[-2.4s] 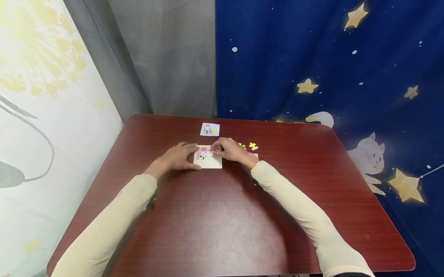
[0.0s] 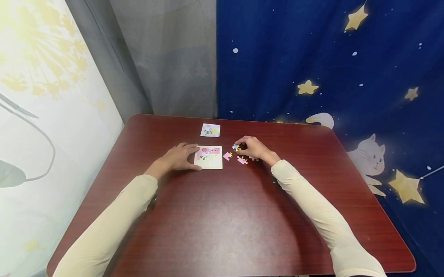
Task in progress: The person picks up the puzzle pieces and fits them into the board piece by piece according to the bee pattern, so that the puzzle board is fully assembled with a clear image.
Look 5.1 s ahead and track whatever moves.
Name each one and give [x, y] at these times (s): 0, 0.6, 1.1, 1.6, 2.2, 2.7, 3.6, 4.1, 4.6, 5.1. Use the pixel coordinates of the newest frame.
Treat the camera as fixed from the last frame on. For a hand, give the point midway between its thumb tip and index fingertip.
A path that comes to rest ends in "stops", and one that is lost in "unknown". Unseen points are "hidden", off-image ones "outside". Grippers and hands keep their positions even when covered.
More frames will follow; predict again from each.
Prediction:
blue, yellow and black puzzle piece: [237, 147] [234, 146] [230, 147] [222, 150] [215, 153] [210, 156] stops
right hand: [232, 149] [229, 148] [224, 149] [216, 152] [208, 154] [204, 157] [201, 159] [203, 159] [206, 155] [220, 147]

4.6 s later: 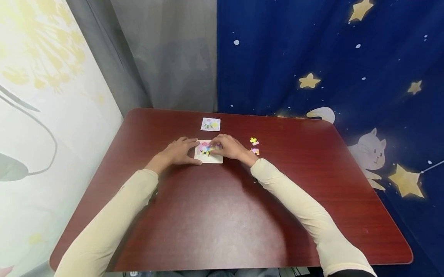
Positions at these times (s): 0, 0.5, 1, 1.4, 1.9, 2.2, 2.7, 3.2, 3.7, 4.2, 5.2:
yellow and pink puzzle piece: [254, 141] [254, 141] [254, 140] [254, 140] [254, 140] [254, 140] [252, 141] [244, 142] [231, 144] [221, 148] [216, 151]
right hand: [206, 150] [221, 142] [234, 140] [245, 138] [250, 141] [249, 142] [247, 142] [238, 142] [227, 145] [217, 148] [211, 152]

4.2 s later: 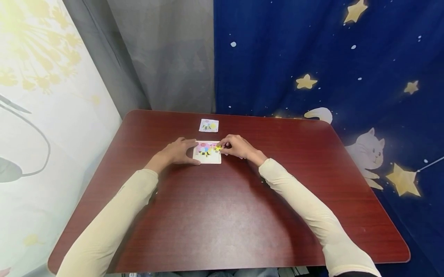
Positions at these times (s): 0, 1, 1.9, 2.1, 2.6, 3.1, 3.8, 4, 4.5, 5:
pink corner puzzle piece: [226, 151] [226, 151] [226, 151] [226, 151] [226, 151] [226, 151] [226, 150] [226, 151] [223, 149] [215, 150]

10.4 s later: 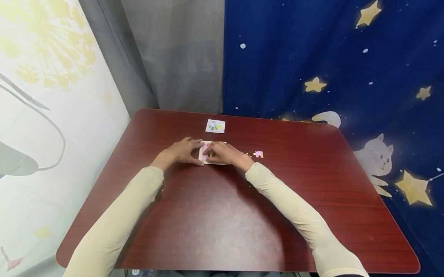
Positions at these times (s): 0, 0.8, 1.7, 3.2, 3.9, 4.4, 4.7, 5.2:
pink puzzle piece with bee legs: [248, 156] [248, 156] [248, 156] [246, 157] [244, 156] [241, 156] [240, 157] [235, 157]
right hand: [201, 158] [201, 160] [203, 159] [241, 153] [241, 156] [238, 156] [237, 157] [231, 156]

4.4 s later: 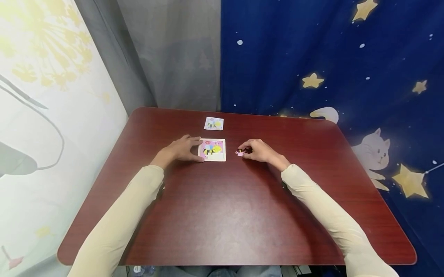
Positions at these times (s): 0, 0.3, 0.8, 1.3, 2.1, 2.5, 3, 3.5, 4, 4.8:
pink puzzle piece with bee legs: [240, 153] [239, 154] [234, 153] [224, 153] [215, 154] [212, 155] stops
right hand: [237, 153] [235, 154] [230, 153] [221, 153] [210, 154] [208, 156] [206, 157] [206, 156] [207, 157] [223, 149]

